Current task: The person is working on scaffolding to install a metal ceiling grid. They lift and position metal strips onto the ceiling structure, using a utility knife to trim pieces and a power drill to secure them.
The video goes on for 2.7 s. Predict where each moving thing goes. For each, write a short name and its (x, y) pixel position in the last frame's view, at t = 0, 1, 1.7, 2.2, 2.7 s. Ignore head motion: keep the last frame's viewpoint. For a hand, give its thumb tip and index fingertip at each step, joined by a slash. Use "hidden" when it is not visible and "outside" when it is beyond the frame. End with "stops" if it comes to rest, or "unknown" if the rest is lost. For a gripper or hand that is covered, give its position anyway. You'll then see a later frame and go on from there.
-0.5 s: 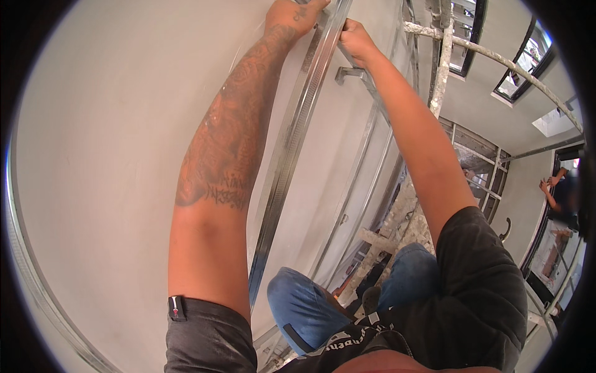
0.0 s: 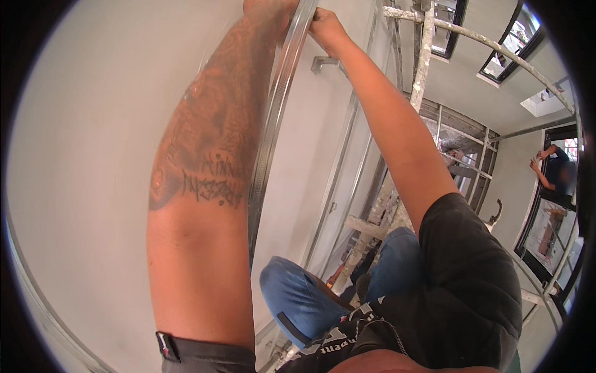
long shiny metal channel strip: (271, 126) (257, 142) (253, 74) (249, 81) (257, 137)
left hand: outside/(291, 6) (278, 4)/outside (256, 3)/outside (256, 5)/outside (271, 18)/(276, 1)
right hand: (300, 23)/(296, 18) (294, 22)/(288, 20) (292, 21)/(288, 15) (286, 27)/(283, 19) (295, 24)/(290, 18)

